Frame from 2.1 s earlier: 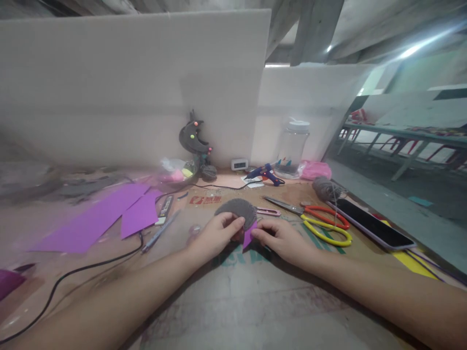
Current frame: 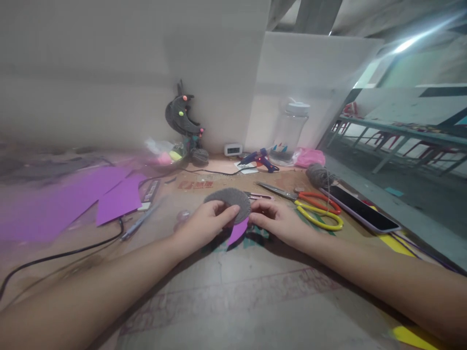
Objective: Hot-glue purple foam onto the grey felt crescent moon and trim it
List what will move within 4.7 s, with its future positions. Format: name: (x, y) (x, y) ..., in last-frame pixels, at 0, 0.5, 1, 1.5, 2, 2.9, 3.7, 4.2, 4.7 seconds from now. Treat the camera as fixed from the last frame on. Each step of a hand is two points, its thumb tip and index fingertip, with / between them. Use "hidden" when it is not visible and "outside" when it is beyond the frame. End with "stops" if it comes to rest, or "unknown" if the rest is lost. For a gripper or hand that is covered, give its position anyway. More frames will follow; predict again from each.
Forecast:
grey and purple crescent moon: (239, 201) (238, 199) (239, 196) (239, 200) (228, 209) (224, 197) (208, 185) (211, 187) (213, 188)
ball of grey yarn: (320, 175) (320, 175) (320, 175) (320, 175) (320, 175) (320, 175) (320, 175) (297, 167) (329, 174)
left hand: (241, 206)/(231, 221) (240, 204)/(230, 220) (240, 202)/(231, 219) (242, 210)/(239, 212) (248, 216)/(251, 211) (235, 198)/(231, 208) (220, 185)/(216, 197) (223, 186)/(217, 202) (224, 187)/(217, 203)
right hand: (245, 217)/(246, 219) (252, 204)/(251, 220) (247, 216)/(250, 221) (256, 213)/(254, 214) (247, 226)/(247, 226) (253, 207)/(251, 207) (323, 165)/(325, 164) (321, 155)/(319, 157) (372, 114)/(360, 113)

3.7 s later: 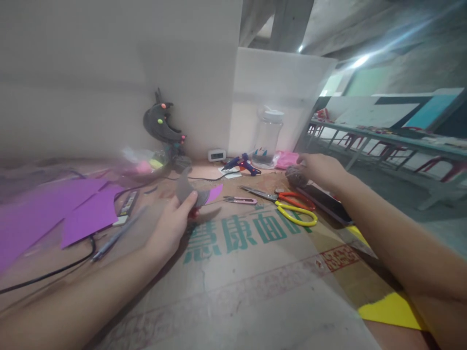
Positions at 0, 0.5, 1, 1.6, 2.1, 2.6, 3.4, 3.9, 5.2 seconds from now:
grey and purple crescent moon: (189, 193) (192, 195) (194, 196) (196, 197) (201, 199) stops
blue hot glue gun: (242, 162) (242, 162) (242, 162) (242, 162) (240, 162) (254, 157) (255, 186) (255, 216) (254, 217)
ball of grey yarn: (297, 176) (277, 170) (297, 176) (287, 177) stops
left hand: (201, 192)/(198, 204) (204, 193)/(198, 210) (205, 194)/(199, 211) (204, 196)/(200, 209) (207, 198)/(202, 214) (209, 199)/(202, 213) (207, 202)/(201, 214) stops
right hand: (298, 167)/(300, 166) (295, 158)/(295, 159) (323, 126)/(315, 124) (295, 192)/(274, 187) (244, 172)/(248, 162) (250, 168)/(254, 169) unknown

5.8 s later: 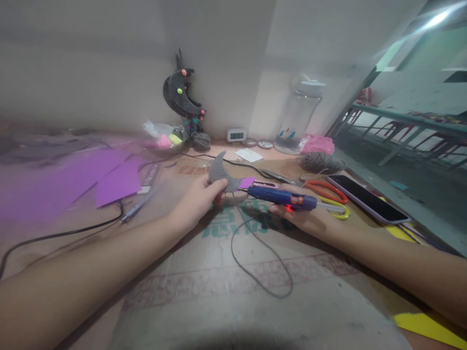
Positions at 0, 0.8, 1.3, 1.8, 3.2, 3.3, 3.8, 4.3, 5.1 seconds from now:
grey and purple crescent moon: (222, 177) (222, 177) (222, 177) (223, 177) (223, 176) (219, 174) (221, 176) (233, 185) (234, 188)
blue hot glue gun: (281, 197) (282, 194) (283, 192) (283, 190) (263, 143) stops
left hand: (228, 182)/(221, 195) (228, 182)/(221, 194) (228, 182)/(221, 194) (229, 183)/(222, 195) (228, 178)/(221, 190) (230, 179)/(222, 189) (233, 181)/(227, 180) (236, 193)/(233, 184) (247, 205)/(238, 199)

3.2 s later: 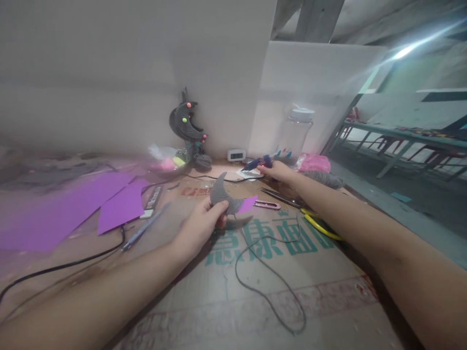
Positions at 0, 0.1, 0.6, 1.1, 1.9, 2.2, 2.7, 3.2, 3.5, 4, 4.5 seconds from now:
grey and purple crescent moon: (225, 199) (221, 197) (223, 199) (235, 207) (236, 211) (235, 208) (236, 206) (242, 214) (237, 207) (235, 207) (232, 208)
left hand: (230, 201)/(223, 213) (232, 202)/(225, 211) (235, 204)/(229, 203) (239, 215)/(234, 206) (250, 229)/(241, 222) (246, 226)/(239, 221) (242, 223)/(234, 218) (248, 232)/(240, 225) (240, 221)/(232, 213) (235, 204)/(229, 216) (240, 204)/(239, 203)
right hand: (257, 168)/(263, 173) (262, 169)/(267, 172) (241, 230)/(233, 218) (249, 234)/(252, 243) (260, 213)/(258, 220) (266, 196)/(265, 205) (266, 206)/(269, 211) (260, 204)/(262, 208) (269, 194)/(263, 187) (259, 210)/(262, 206) (253, 224)/(257, 234)

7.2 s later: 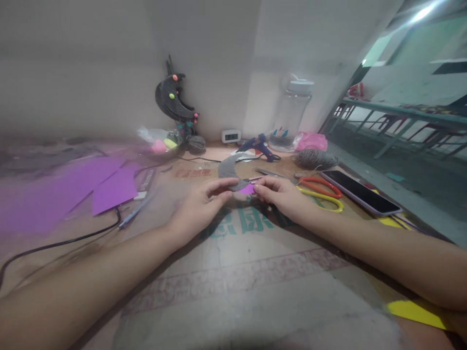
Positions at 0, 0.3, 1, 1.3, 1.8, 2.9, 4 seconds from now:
grey and purple crescent moon: (229, 176) (229, 176) (227, 184) (229, 188) (231, 194) (228, 187) (237, 187)
left hand: (232, 193)/(238, 183) (230, 191)/(236, 185) (231, 181)/(229, 174) (233, 186)/(231, 181) (234, 189)/(234, 183) (230, 184)/(223, 171) (232, 187)/(232, 188)
right hand: (251, 187)/(258, 197) (251, 188)/(256, 196) (249, 197)/(254, 204) (253, 193)/(248, 184) (247, 203)/(247, 205) (245, 202)/(247, 206) (258, 186)/(263, 182)

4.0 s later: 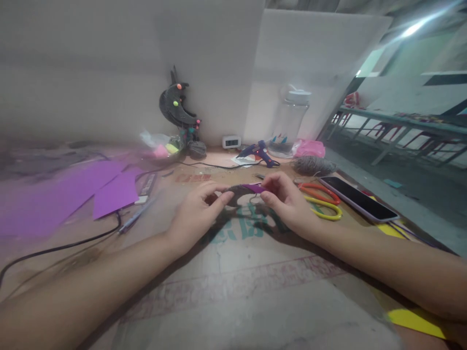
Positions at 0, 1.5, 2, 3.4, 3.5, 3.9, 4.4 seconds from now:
grey and purple crescent moon: (238, 193) (246, 199) (245, 203) (248, 213) stops
left hand: (233, 192)/(233, 194) (241, 198)/(239, 220) (238, 203)/(239, 219) (240, 209)/(235, 202) (240, 210)/(236, 203) (241, 209)/(237, 201) (238, 201)/(231, 216)
right hand: (258, 192)/(263, 188) (250, 209)/(252, 215) (250, 214)/(247, 215) (259, 186)/(265, 201) (260, 187)/(264, 202) (260, 187)/(265, 202) (258, 192)/(255, 200)

